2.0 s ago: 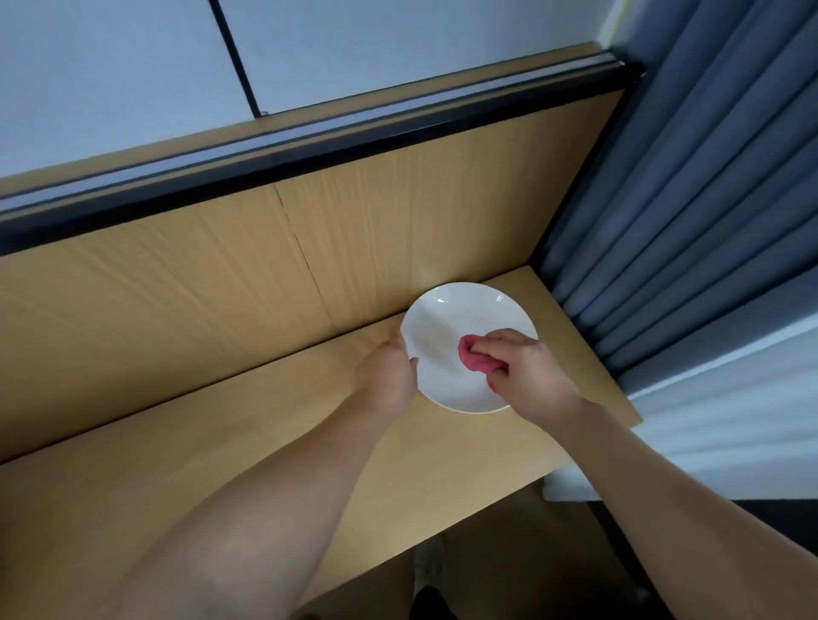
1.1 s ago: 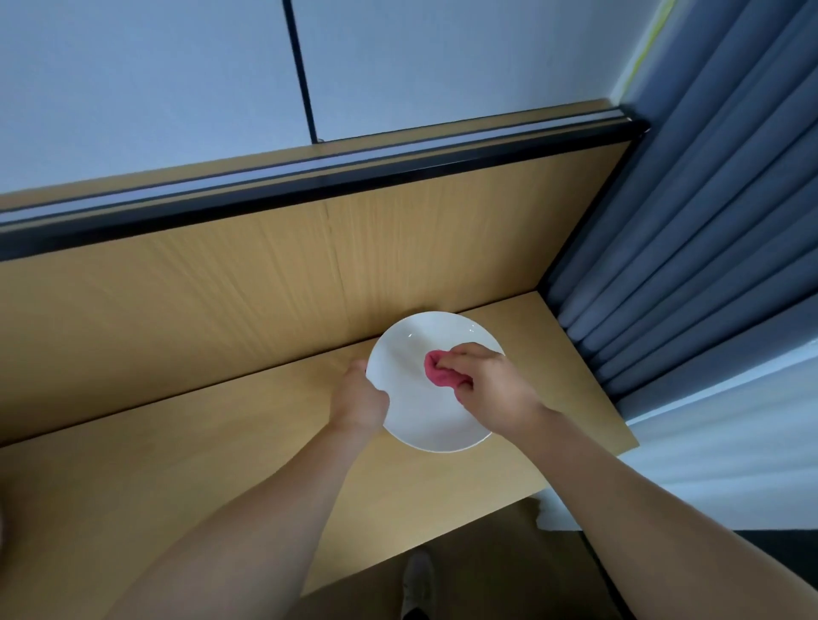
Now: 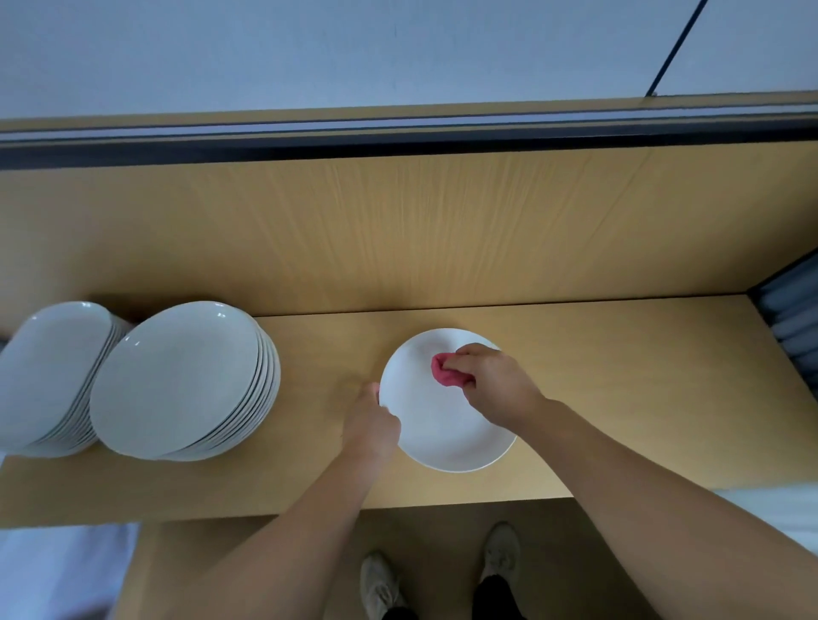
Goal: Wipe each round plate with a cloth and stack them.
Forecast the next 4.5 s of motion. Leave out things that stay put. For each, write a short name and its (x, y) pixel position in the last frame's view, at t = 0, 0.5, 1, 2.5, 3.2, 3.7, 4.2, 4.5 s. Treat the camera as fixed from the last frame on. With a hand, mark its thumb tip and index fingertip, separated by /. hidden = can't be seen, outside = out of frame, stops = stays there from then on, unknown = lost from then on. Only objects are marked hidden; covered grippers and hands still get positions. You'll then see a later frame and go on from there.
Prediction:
pink cloth: (447, 369) (413, 360) (419, 416) (476, 385) (463, 437) (456, 430) (519, 388) (537, 379)
left hand: (382, 413)/(390, 389) (382, 397)/(403, 404) (379, 404)/(390, 413) (437, 456)/(417, 411) (442, 452)/(422, 411) (440, 451)/(422, 411) (491, 458)/(481, 422) (476, 457)/(490, 415)
right hand: (468, 376)/(438, 377) (429, 375)/(413, 376) (428, 426)/(412, 432) (496, 384)/(473, 394) (468, 423)/(458, 425) (467, 437)/(455, 428) (535, 397)/(515, 402) (546, 389)/(528, 388)

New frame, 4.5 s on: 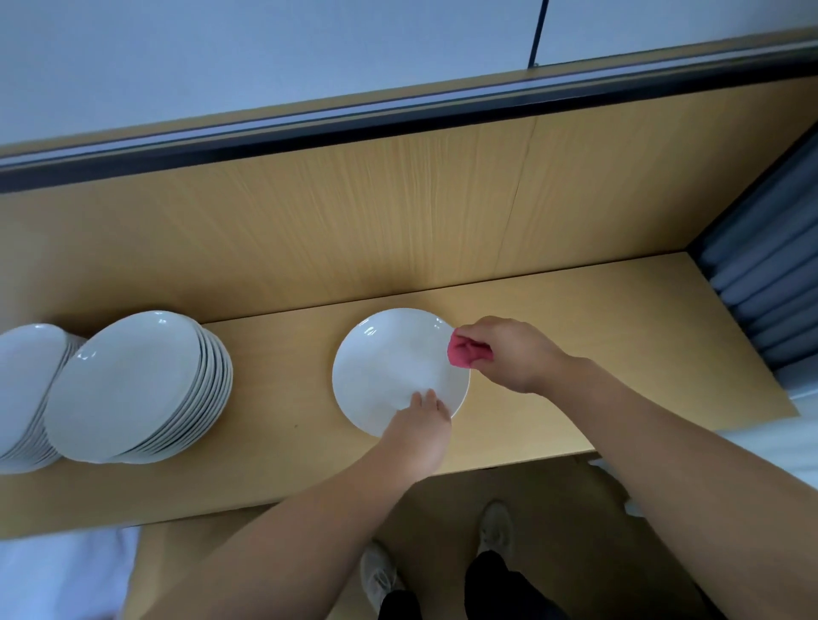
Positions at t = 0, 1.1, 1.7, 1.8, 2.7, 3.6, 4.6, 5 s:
white round plate: (400, 372) (381, 351) (340, 371) (338, 374) (339, 378) (351, 362) stops
pink cloth: (465, 350) (397, 276) (320, 309) (322, 310) (388, 350) (373, 392) (365, 327) (375, 369)
left hand: (421, 432)/(435, 392) (348, 316)/(356, 325) (306, 370)/(312, 333) (302, 372)/(310, 339) (297, 380)/(296, 348) (325, 374)/(311, 352) stops
right hand: (475, 360)/(456, 360) (409, 287)/(379, 256) (339, 309)/(305, 297) (340, 310)/(309, 301) (399, 362)/(379, 352) (374, 405)/(379, 373) (383, 329)/(357, 316) (396, 373)/(371, 373)

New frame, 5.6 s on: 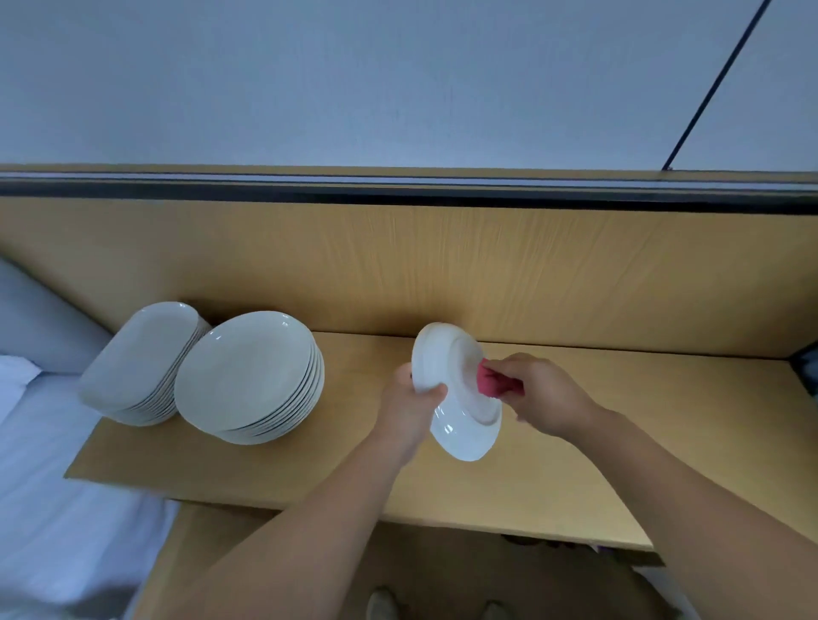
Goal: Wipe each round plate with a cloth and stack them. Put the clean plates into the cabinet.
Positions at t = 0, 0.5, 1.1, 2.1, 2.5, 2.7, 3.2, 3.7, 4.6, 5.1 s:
white round plate: (456, 390) (423, 336) (254, 364) (238, 367) stops
pink cloth: (495, 380) (506, 363) (434, 346) (321, 365) (583, 477) hidden hidden hidden hidden hidden
left hand: (447, 390)/(450, 378) (416, 383)/(413, 360) (259, 406)/(277, 372) (294, 398)/(304, 367) (574, 427)/(597, 372) outside unknown
right hand: (503, 386)/(478, 372) (507, 368)/(479, 339) (441, 354)/(411, 325) (356, 375)/(337, 357) (597, 443)/(583, 391) outside unknown

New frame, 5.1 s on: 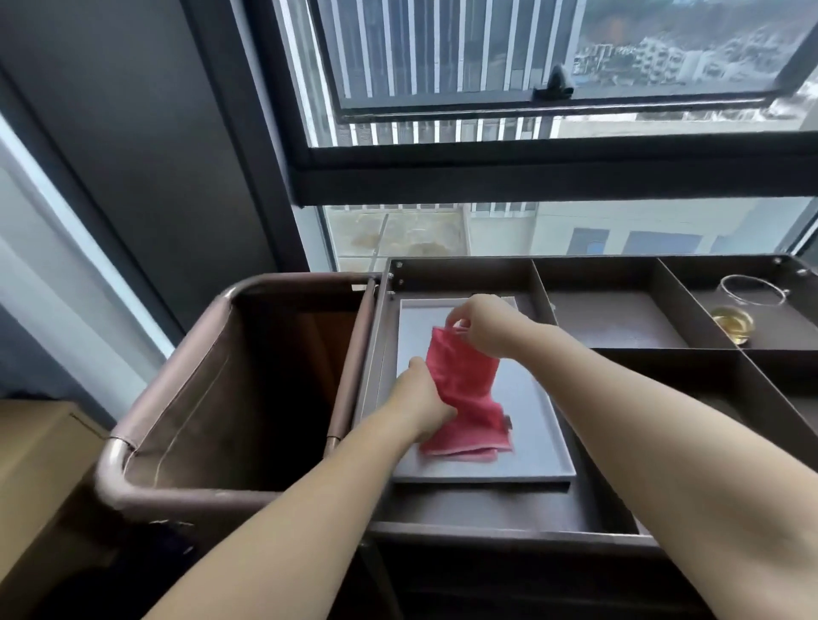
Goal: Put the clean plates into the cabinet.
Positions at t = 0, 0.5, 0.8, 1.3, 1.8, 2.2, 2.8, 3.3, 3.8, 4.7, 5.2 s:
pink cloth: (465, 395) (470, 412) (459, 407) stops
left hand: (452, 408)/(435, 380) (454, 430)/(452, 397) (366, 360)/(364, 338) outside unknown
right hand: (459, 327)/(445, 327) (462, 373)/(454, 366) (388, 312)/(376, 297) outside unknown

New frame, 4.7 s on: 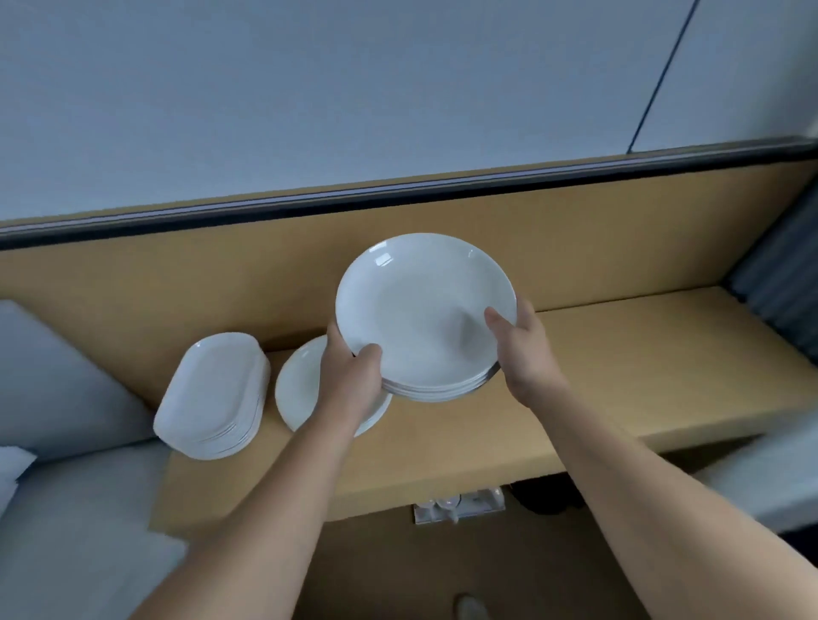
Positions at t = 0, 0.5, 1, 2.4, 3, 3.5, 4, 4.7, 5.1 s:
white round plate: (426, 309) outside hidden hidden hidden hidden hidden hidden hidden
taller stack of round white plates: (426, 318) outside hidden hidden hidden hidden hidden hidden hidden
left hand: (375, 349)/(364, 309) outside/(679, 544) unknown
right hand: (488, 309)/(487, 288) outside unknown

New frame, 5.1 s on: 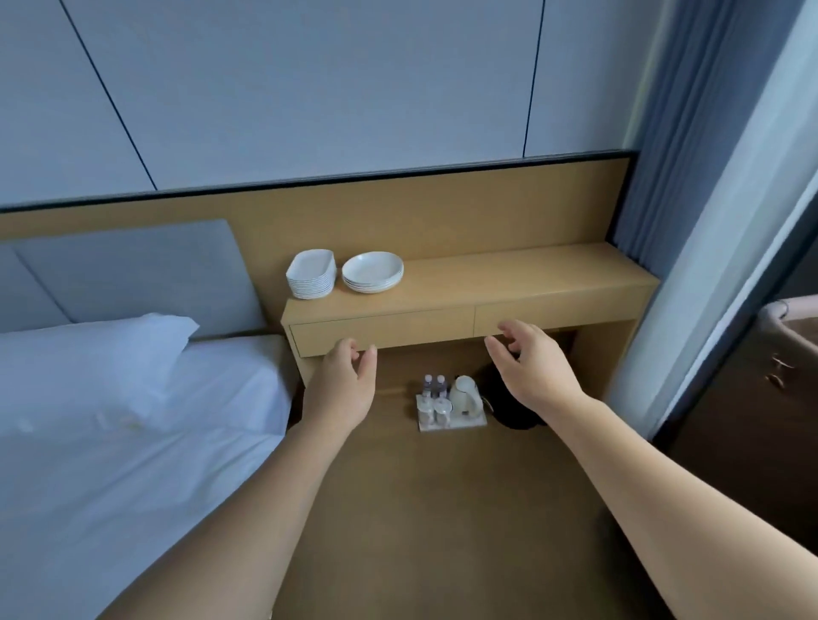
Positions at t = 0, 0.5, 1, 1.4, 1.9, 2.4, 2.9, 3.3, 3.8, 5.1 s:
shorter stack of round white plates: (372, 272) (372, 272) (372, 272) (372, 270) (373, 273) (386, 241) (466, 268) (637, 491) outside outside
left hand: (369, 344)/(356, 340) (333, 283)/(322, 282) (356, 266)/(341, 268) (358, 271)/(338, 273) (363, 271)/(342, 273) (373, 235)/(354, 233) (446, 257)/(442, 239) (611, 444)/(615, 415) outside outside
right hand: (489, 333)/(499, 316) (401, 271)/(413, 265) (395, 252)/(403, 249) (389, 260)/(402, 257) (387, 262)/(396, 262) (396, 234)/(414, 235) (479, 264)/(509, 267) (661, 516)/(740, 559) outside outside

